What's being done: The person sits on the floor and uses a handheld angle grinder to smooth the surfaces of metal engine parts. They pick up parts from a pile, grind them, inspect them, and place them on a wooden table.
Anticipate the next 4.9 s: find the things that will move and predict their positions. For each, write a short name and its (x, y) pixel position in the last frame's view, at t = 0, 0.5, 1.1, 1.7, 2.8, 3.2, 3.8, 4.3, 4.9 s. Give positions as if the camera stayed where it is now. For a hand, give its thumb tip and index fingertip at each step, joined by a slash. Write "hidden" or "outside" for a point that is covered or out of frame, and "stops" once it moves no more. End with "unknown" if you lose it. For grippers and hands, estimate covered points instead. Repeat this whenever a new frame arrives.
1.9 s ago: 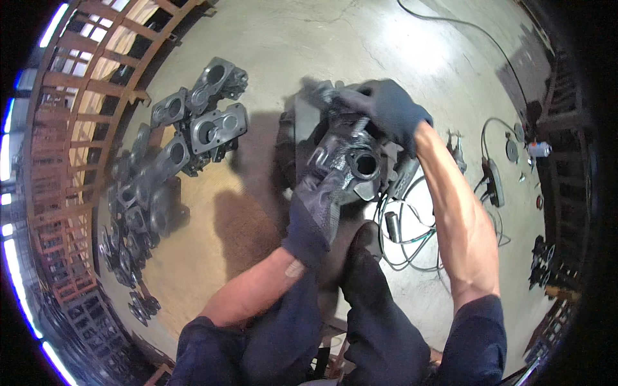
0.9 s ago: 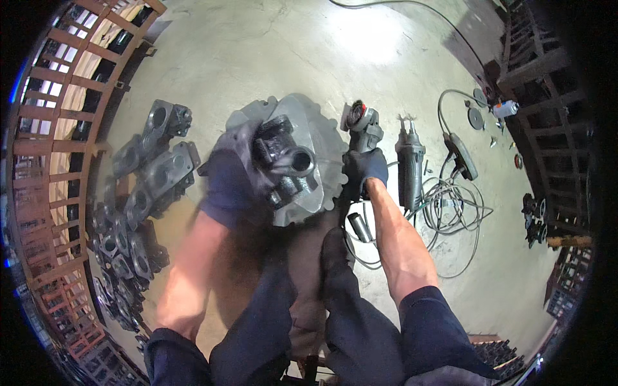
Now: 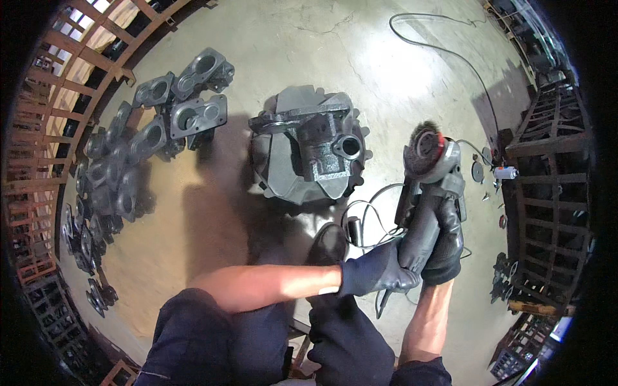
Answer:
angle grinder with red wire brush: (426, 198) (433, 192) (406, 182) (383, 170) (383, 168) (384, 169) (378, 163) (376, 165) (381, 173)
left hand: (419, 276)/(420, 258) (438, 272)/(448, 245) (434, 277)/(440, 264) (434, 268)/(437, 248) (434, 270)/(439, 242) (432, 269)/(440, 244) (432, 255)/(438, 230) (420, 258)/(426, 234) (430, 264)/(437, 242)
right hand: (456, 203)/(426, 190) (430, 206)/(445, 185) (405, 224)/(417, 194) (391, 212)/(404, 182) (394, 211)/(405, 182) (393, 211)/(408, 185) (388, 209)/(403, 181) (380, 212)/(399, 186) (391, 216)/(406, 190)

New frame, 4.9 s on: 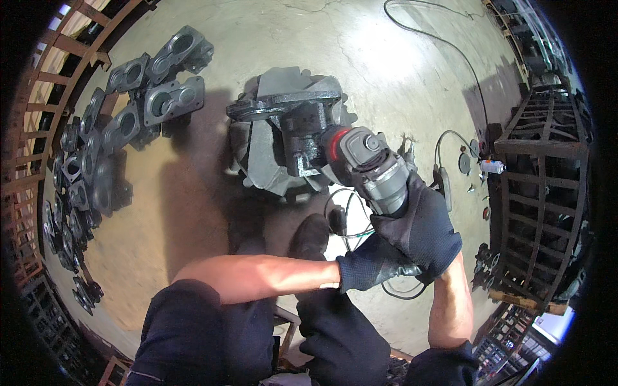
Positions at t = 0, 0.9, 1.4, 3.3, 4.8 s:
dark cast metal engine housing: (301, 131) (301, 131) (301, 131) (327, 136) (313, 142)
angle grinder with red wire brush: (377, 176) (405, 197) (400, 175) (364, 158) (349, 182)
cylindrical metal plug gauge: (337, 221) (337, 221) (337, 221) (337, 221) (363, 137)
left hand: (418, 266)/(426, 242) (403, 281)/(406, 267) (414, 270)/(423, 256) (309, 104)/(332, 94) (331, 96)/(318, 96)
right hand: (381, 218)/(399, 189) (392, 230)/(407, 207) (394, 215)/(411, 191) (368, 147)/(361, 147) (357, 148)/(373, 118)

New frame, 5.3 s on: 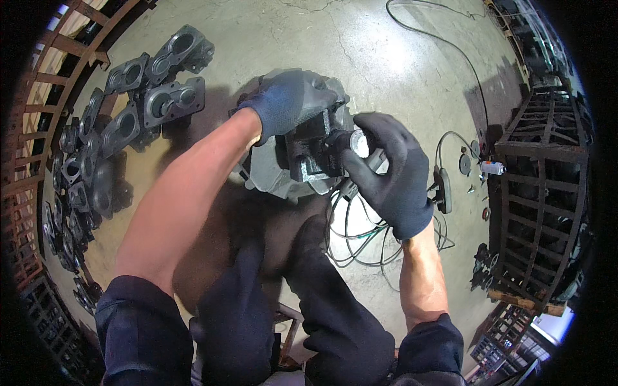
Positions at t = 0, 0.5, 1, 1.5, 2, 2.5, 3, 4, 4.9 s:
dark cast metal engine housing: (311, 145) (312, 147) (310, 146) (311, 145) (309, 149) (333, 229) hidden hidden hidden
cylindrical metal plug gauge: (349, 143) (336, 143) (351, 172) (358, 188) (363, 198) (372, 196) (372, 196) (372, 196) hidden
left hand: (336, 97)/(320, 97) (334, 96)/(322, 96) (327, 97)/(323, 97) (329, 102)/(322, 97) (314, 120)/(319, 112) (432, 316)/(441, 278) unknown
right hand: (350, 155)/(361, 124) (347, 128)/(348, 128) (338, 112)/(340, 132) (433, 84)/(409, 103) (378, 181)/(372, 192) (372, 265)/(375, 221) unknown

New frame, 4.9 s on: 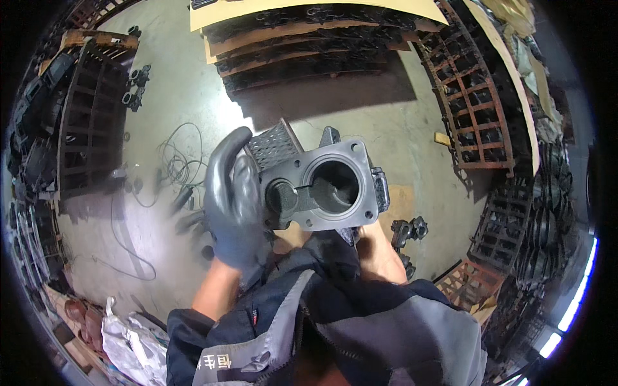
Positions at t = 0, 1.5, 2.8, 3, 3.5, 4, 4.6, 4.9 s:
dark cast metal engine housing: (321, 188) (424, 59) (392, 31) (387, 30) (401, 11) (411, 0) outside outside
left hand: (259, 167)/(257, 144) (410, 50)/(415, 52) (380, 28)/(381, 31) (368, 30)/(371, 35) outside outside outside outside
right hand: (354, 193)/(347, 186) (470, 50)/(460, 48) (418, 11)/(409, 19) (414, 10)/(406, 18) (422, 6)/(413, 10) (423, 1)/(420, 5) outside outside

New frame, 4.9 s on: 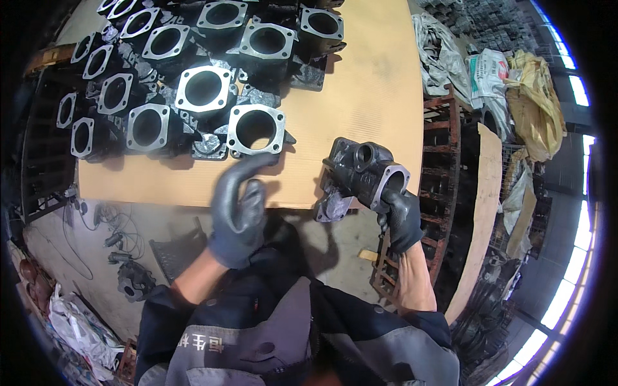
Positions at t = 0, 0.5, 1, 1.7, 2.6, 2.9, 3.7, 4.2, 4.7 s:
dark cast metal engine housing: (362, 177) (355, 163) (338, 141) (324, 113) (315, 110) (308, 106) (307, 106) (306, 109) (320, 105)
left hand: (262, 185)/(267, 157) (237, 159)/(235, 132) (238, 157)/(237, 130) (241, 160)/(241, 135) (202, 196)/(198, 179) (213, 254)/(211, 247) (233, 312)/(229, 311) (247, 302)/(242, 304) (241, 302)/(235, 300)
right hand: (385, 190)/(378, 197) (378, 171)/(374, 183) (355, 143)/(356, 156) (327, 111)/(337, 129) (331, 151)/(330, 154) (301, 163)/(310, 155) (292, 156)/(317, 135) (292, 159)/(315, 139) (272, 217)/(276, 201)

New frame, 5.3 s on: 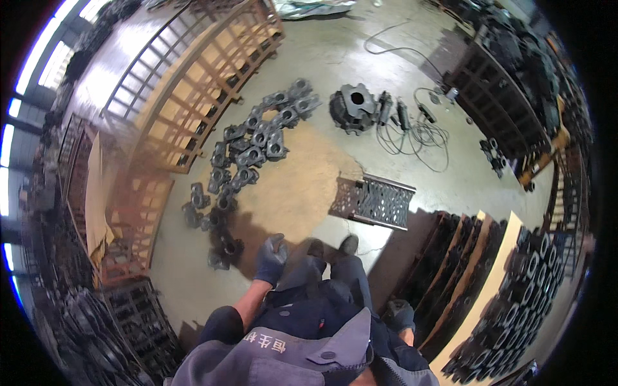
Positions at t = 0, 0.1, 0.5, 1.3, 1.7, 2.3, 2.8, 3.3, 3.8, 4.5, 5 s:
dark cast metal engine housing: (219, 260) (219, 260) (219, 260) (219, 260) (219, 260) (219, 260) (217, 263) (221, 264) (223, 260) (232, 238) (286, 163)
dark cast metal engine housing: (232, 247) (232, 247) (232, 247) (232, 247) (232, 247) (232, 247) (232, 247) (231, 243) (232, 243) (245, 224) (303, 147)
left hand: (282, 248)/(279, 240) (280, 244)/(277, 237) (271, 271)/(270, 274) (294, 259)/(291, 265) (271, 253)/(261, 259) (223, 252)/(216, 258) (231, 254)/(215, 258) (228, 253)/(222, 253) (227, 250)/(227, 249) (242, 231)/(239, 226) (300, 159)/(299, 157)
right hand: (387, 305)/(393, 302) (390, 302)/(396, 298) (417, 203)/(421, 203) (377, 130)/(380, 132) (310, 124)/(310, 124) (226, 206)/(229, 196) (218, 215)/(223, 207) (221, 209)/(225, 205) (222, 215)/(223, 206) (267, 210)/(273, 202) (304, 154)/(309, 148)

